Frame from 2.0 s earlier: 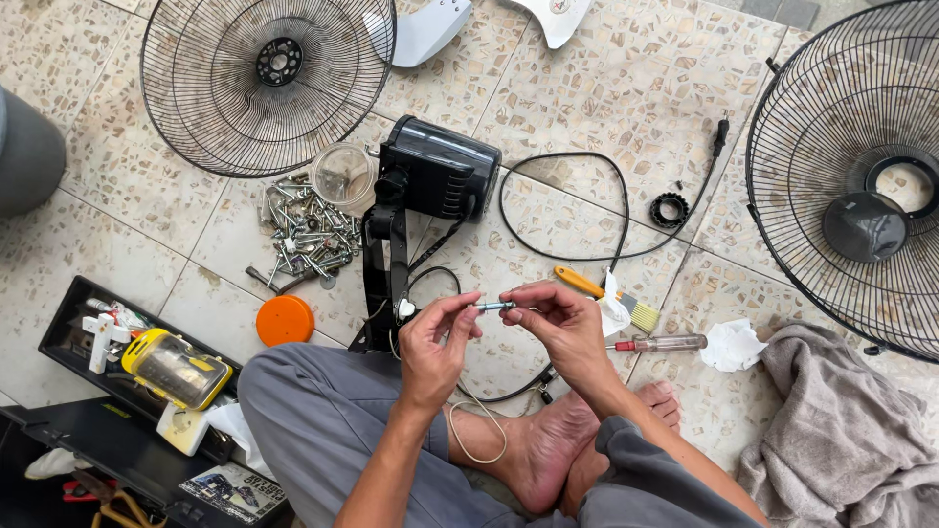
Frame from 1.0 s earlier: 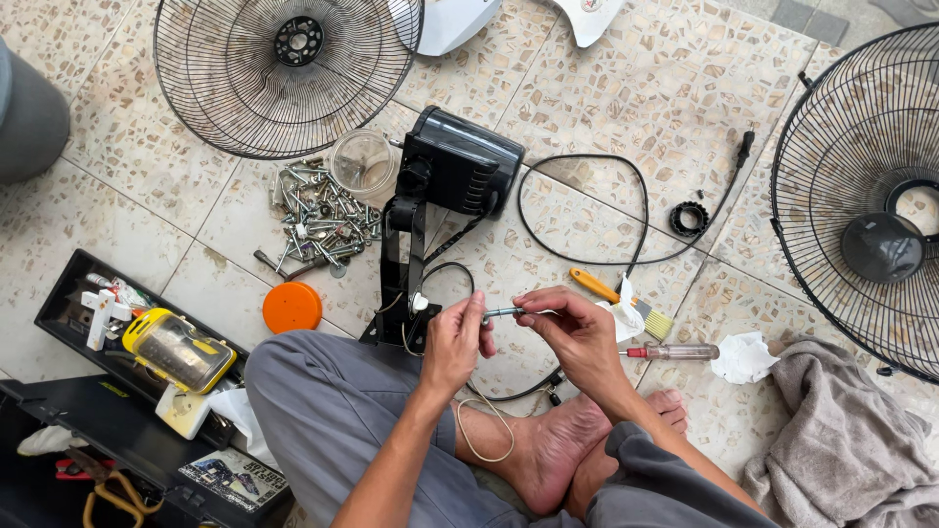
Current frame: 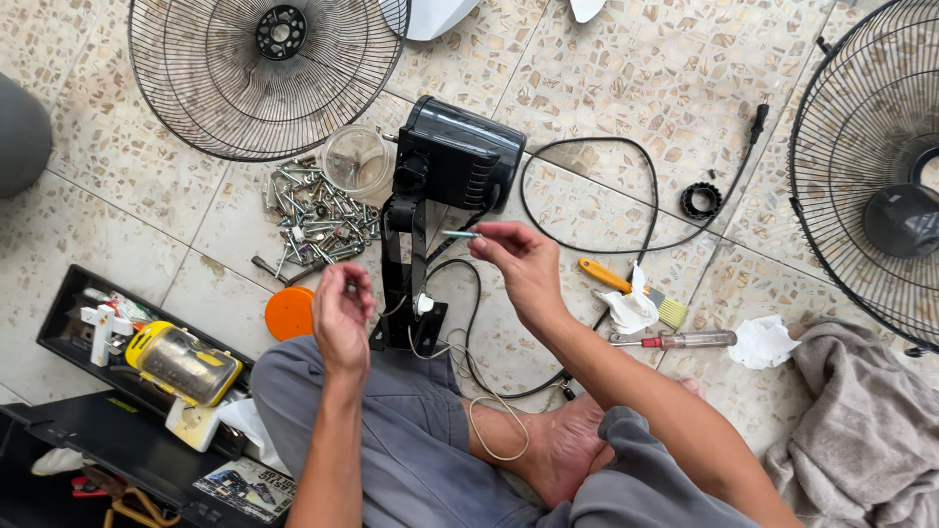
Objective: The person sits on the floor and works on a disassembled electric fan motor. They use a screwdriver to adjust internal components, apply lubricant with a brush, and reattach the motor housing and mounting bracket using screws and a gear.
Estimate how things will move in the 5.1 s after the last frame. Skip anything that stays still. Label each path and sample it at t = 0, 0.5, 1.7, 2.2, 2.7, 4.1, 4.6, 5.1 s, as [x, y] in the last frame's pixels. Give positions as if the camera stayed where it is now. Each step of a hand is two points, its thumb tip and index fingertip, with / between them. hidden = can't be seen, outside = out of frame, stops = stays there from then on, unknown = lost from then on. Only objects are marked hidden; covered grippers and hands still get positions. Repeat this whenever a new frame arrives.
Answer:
black fan mounting bracket: [403, 271] [420, 276] [425, 281] [439, 288] [438, 283] [439, 287] [444, 282] [443, 280]
left hand: [338, 269]/[363, 268] [451, 233]/[411, 185] [417, 245]/[406, 229] [419, 240]/[414, 219] [427, 246]/[410, 219] [420, 240]/[414, 217] [419, 243]/[414, 224] [416, 245]/[414, 226]
right hand: [481, 243]/[481, 229] [474, 231]/[473, 220] [465, 229]/[462, 224] [473, 233]/[470, 220] [474, 233]/[471, 221] [469, 232]/[473, 219] [469, 228]/[471, 231] [469, 232]/[472, 235]

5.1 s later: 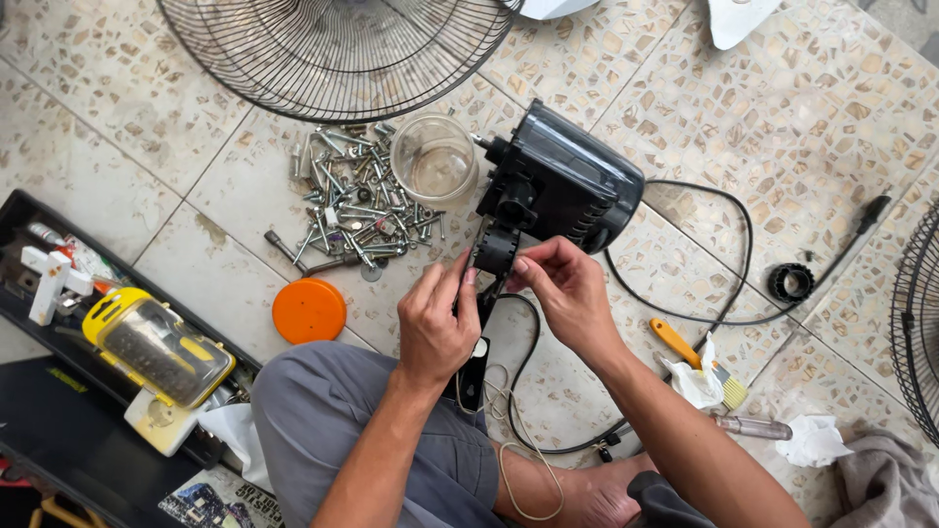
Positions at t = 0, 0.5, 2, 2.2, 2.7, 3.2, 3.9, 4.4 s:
black fan motor housing: [566, 179] [566, 179] [566, 179] [555, 160] [566, 171] [566, 167] [566, 159] [611, 160]
black fan mounting bracket: [480, 308] [475, 313] [480, 309] [479, 302] [494, 308] [499, 307] [523, 292] [548, 289]
left hand: [469, 273]/[470, 249] [472, 271]/[469, 246] [478, 270]/[475, 239] [477, 263]/[474, 234] [486, 281]/[477, 250] [492, 281]/[481, 252] [547, 304]/[491, 248] [572, 325]/[506, 251]
right hand: [522, 260]/[521, 262] [520, 265]/[529, 255] [549, 232]/[561, 176] [526, 243]/[521, 156] [512, 272]/[527, 180] [511, 269]/[521, 176] [542, 248]/[532, 172] [642, 266]/[628, 257]

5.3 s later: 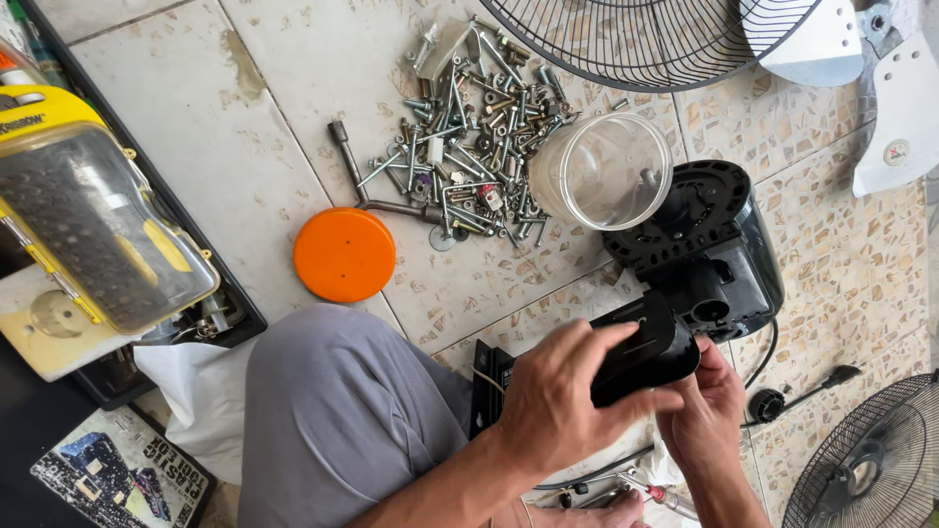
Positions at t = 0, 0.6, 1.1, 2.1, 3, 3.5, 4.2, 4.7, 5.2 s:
black fan motor housing: [701, 249] [694, 252] [694, 249] [660, 254] [660, 254] [660, 254] [660, 254] [660, 254] [691, 245]
black fan mounting bracket: [609, 359] [613, 360] [610, 354] [601, 372] [592, 375] [585, 374] [589, 369] [583, 361] [611, 367]
left hand: [673, 413]/[622, 323] [665, 372]/[623, 309] [650, 359]/[630, 304] [614, 339]/[621, 317] [613, 337]/[633, 307] [609, 330]/[629, 300] [615, 328]/[636, 297] [616, 326]/[636, 296] [615, 324]/[641, 290]
right hand: [680, 358]/[674, 349] [679, 364]/[675, 356] [668, 347]/[650, 326] [641, 329]/[618, 332] [623, 330]/[605, 330] [588, 353]/[630, 297] [587, 354]/[639, 298] [617, 332]/[612, 322] [724, 297]/[719, 259]

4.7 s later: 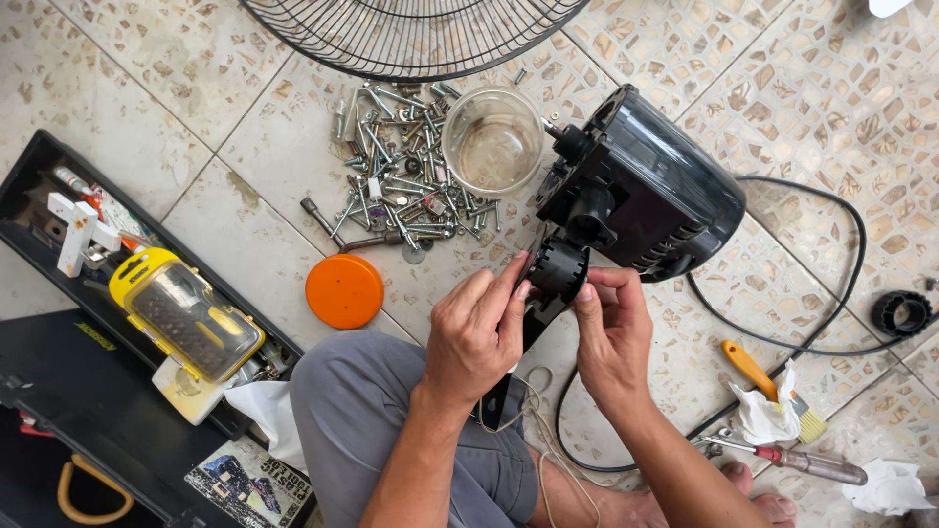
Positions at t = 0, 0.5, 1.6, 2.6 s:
black fan motor housing: [646, 185] [639, 170] [638, 166] [643, 161]
right hand: [585, 288]/[582, 279] [604, 221]/[586, 185] [587, 295]/[563, 205] [579, 284]/[577, 204]

